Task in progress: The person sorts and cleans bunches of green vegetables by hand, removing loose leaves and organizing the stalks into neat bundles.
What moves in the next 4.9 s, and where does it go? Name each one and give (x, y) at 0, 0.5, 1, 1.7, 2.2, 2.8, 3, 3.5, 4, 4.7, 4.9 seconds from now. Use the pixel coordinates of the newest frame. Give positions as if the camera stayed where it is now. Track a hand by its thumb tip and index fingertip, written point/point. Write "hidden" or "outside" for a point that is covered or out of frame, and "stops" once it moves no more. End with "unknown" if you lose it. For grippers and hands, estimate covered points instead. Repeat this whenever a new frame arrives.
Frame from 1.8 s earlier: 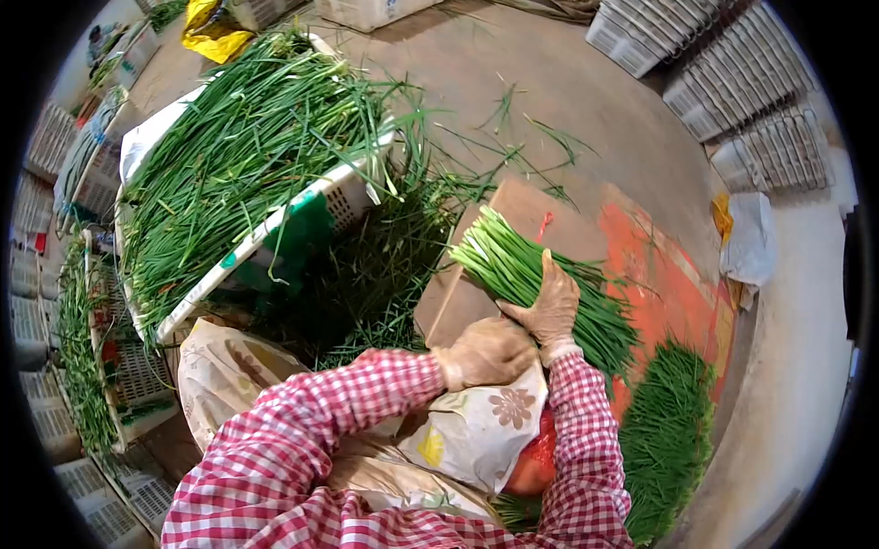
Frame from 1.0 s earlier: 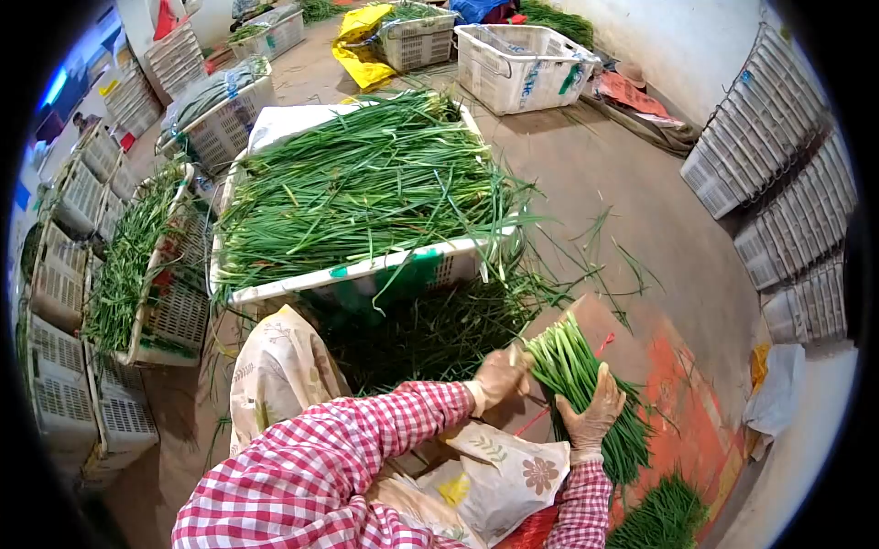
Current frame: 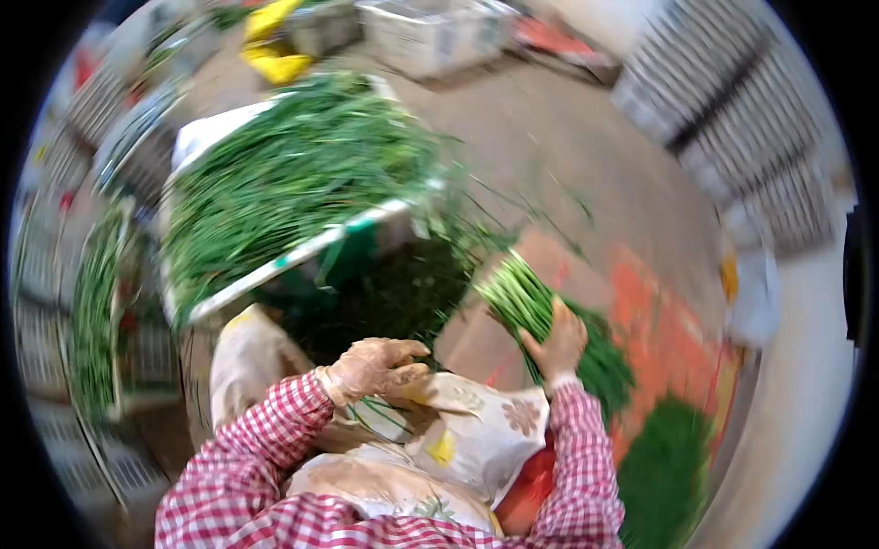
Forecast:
bunch of green chives: hidden hidden hidden hidden hidden hidden (253, 142) (253, 142) (257, 137) (221, 142) (218, 159)
left hand: (424, 373)/(423, 350) (181, 368)/(188, 364) (246, 258)/(233, 257) (202, 185)/(219, 176) (298, 137)/(277, 125) (219, 165)/(212, 151) (212, 182)/(199, 162) (214, 188)/(206, 175) (213, 190)/(203, 177) (186, 187)/(189, 174) (184, 207)/(183, 186)
right hand: (523, 333)/(559, 299) (509, 340)/(558, 289) (306, 280)/(320, 247) (256, 217)/(262, 202) (323, 209)/(330, 193) (325, 210)/(332, 197) (327, 211)/(336, 199) (321, 208)/(332, 198) (329, 212)/(336, 200) (324, 208)/(329, 193) (210, 181)/(205, 149)

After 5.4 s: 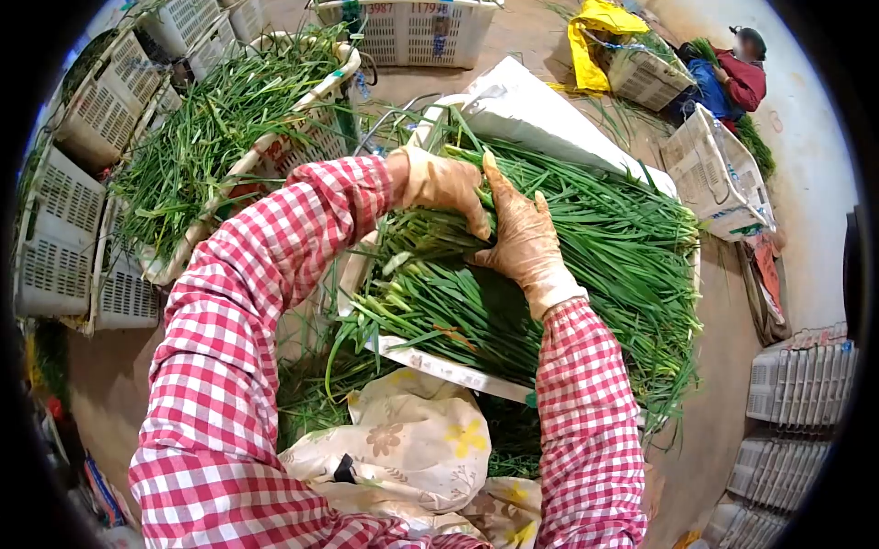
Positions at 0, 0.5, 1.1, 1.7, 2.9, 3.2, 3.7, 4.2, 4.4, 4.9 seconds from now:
bunch of green chives: (529, 220) (646, 219) hidden (394, 524) (377, 529) (378, 535) (375, 524) (360, 514) stops
left hand: (482, 234)/(480, 203) (471, 205)/(463, 115) unknown
right hand: (470, 255)/(492, 158) (601, 211)/(642, 180) (837, 355)/(840, 261) outside/(447, 535) outside outside/(463, 547) (471, 548)/(481, 546) (579, 520)/(572, 505) (488, 541)/(481, 527) (613, 499)/(617, 496)

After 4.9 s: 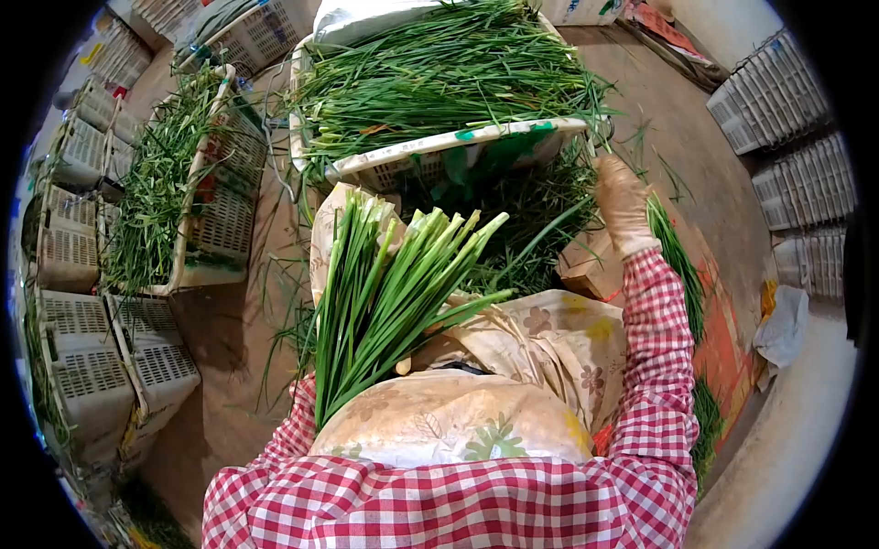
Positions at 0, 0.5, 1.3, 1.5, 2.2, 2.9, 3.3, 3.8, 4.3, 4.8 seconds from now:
bunch of green chives: (385, 299) (381, 298) (397, 300) (395, 301) (409, 295) (409, 300) (408, 299) (408, 304) (424, 310) (416, 311)
left hand: (323, 327)/(361, 320) (325, 316)/(364, 306) (339, 301)/(378, 291) (347, 294)/(387, 283) (368, 292)/(406, 281) (352, 318)/(391, 306) (342, 325)/(380, 311) (346, 319)/(384, 304) (368, 308)/(405, 293) (369, 308)/(403, 287)
right hand: (599, 169)/(600, 165) (547, 164)/(552, 177) (477, 191)/(495, 197) (578, 138)/(596, 120) (495, 163)/(494, 174) (524, 172)/(502, 153) (456, 258)/(484, 241) (560, 165)/(564, 155) (523, 167)/(497, 149) (552, 118)/(552, 130)

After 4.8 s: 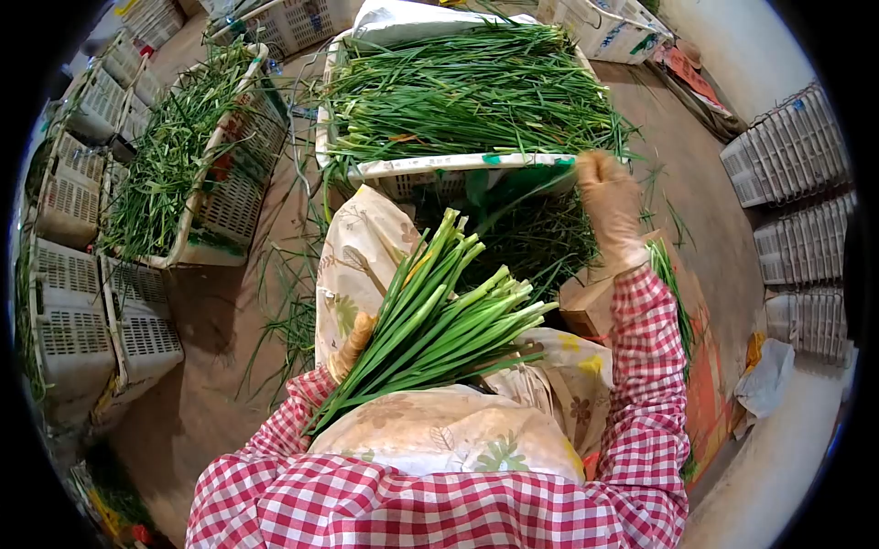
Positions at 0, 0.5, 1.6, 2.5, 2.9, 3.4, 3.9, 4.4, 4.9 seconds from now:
bunch of green chives: (426, 327) (427, 324) (416, 320) (499, 290) (481, 304) (482, 337) (498, 342) (453, 318) (453, 316)
left hand: (381, 318)/(415, 301) (378, 326)/(410, 302) (350, 269)/(410, 272) (441, 265)/(486, 239) (281, 200)/(258, 163) (381, 258)/(403, 223) (405, 336)/(460, 329) (416, 371)/(448, 327) (419, 374)/(436, 320)
right hand: (584, 159)/(581, 170) (533, 181)/(530, 196) (513, 389)/(504, 387) (531, 261)/(493, 232) (532, 251)/(475, 227) (523, 290)/(474, 279) (539, 287)/(507, 282) (509, 314)/(526, 289) (586, 248)/(600, 222)

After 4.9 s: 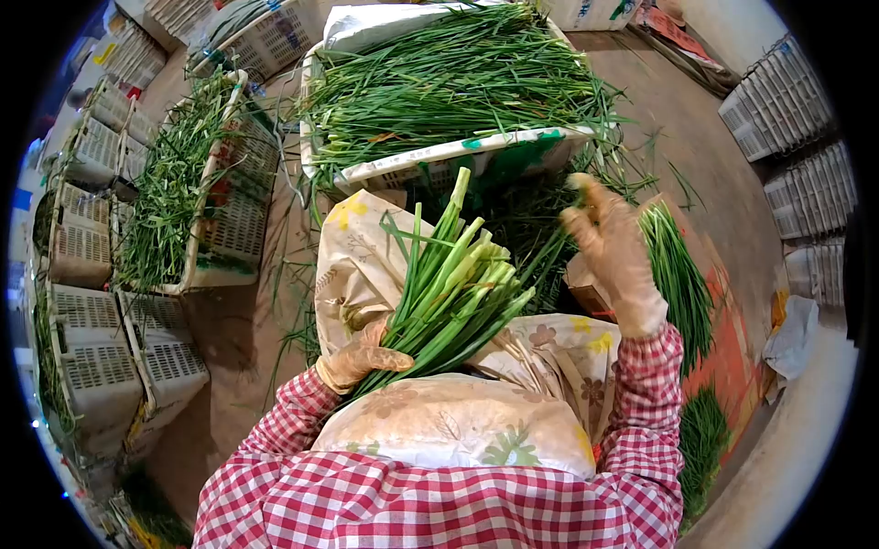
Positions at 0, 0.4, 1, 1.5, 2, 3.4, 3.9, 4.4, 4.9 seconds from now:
bunch of green chives: (442, 305) (441, 305) (420, 308) (430, 300) (417, 299) (433, 281) (440, 285) (433, 304) (434, 319)
few long chive stalks: hidden hidden hidden hidden hidden hidden hidden (560, 133) (499, 266)
left hand: (411, 365)/(428, 310) (420, 360)/(434, 306) (388, 322)/(409, 298) (420, 331)/(432, 293) (386, 323)/(393, 277) (433, 335)/(437, 290) (428, 333)/(438, 299) (409, 320)/(428, 295) (408, 329)/(427, 288)
right hand: (568, 218)/(581, 189) (548, 223)/(553, 229) (629, 185)/(590, 202) (472, 246)/(482, 267) (620, 184)/(631, 173) (460, 272)/(468, 258) (548, 174)/(555, 163) (724, 55)/(689, 32) (426, 195)/(430, 195)

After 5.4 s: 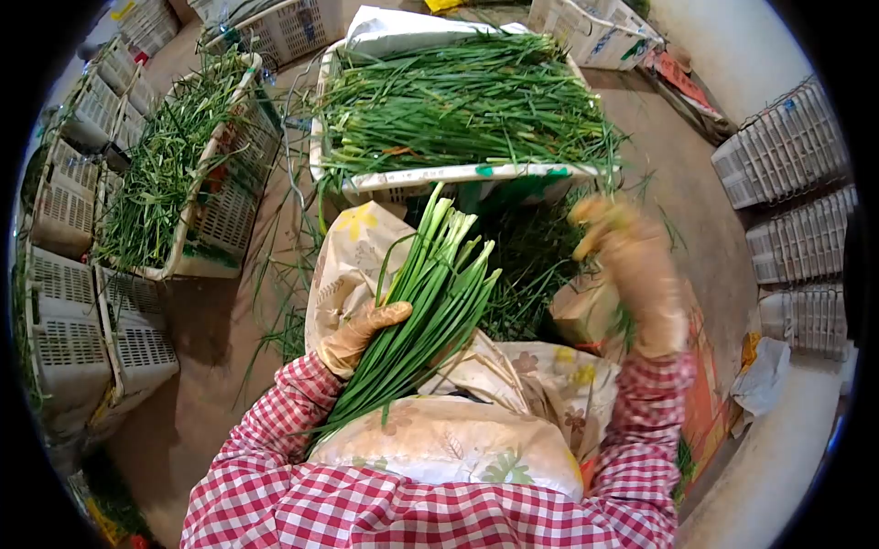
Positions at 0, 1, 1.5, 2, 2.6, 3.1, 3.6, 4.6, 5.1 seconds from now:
bunch of green chives: (419, 313) (446, 324) (423, 303) (412, 299) (431, 315) (450, 321) (444, 319) (419, 327) (442, 331)
few long chive stalks: (615, 281) (576, 332) (544, 316) (518, 302) (610, 213) (560, 251) (624, 247) (617, 264) (525, 238)
left hand: (401, 306)/(418, 297) (417, 335)/(442, 335) (398, 313)/(422, 314) (366, 315)/(405, 299) (407, 367)/(419, 318) (412, 374)/(430, 326) (421, 364)/(427, 317) (333, 366)/(390, 332) (382, 354)/(432, 338)
right hand: (602, 216)/(590, 216) (586, 259)/(570, 256) (525, 264)/(516, 250) (489, 285)/(500, 245) (604, 189)/(598, 173) (532, 237)/(524, 241) (591, 208)/(582, 203) (566, 224)/(574, 224) (499, 226)/(481, 252)

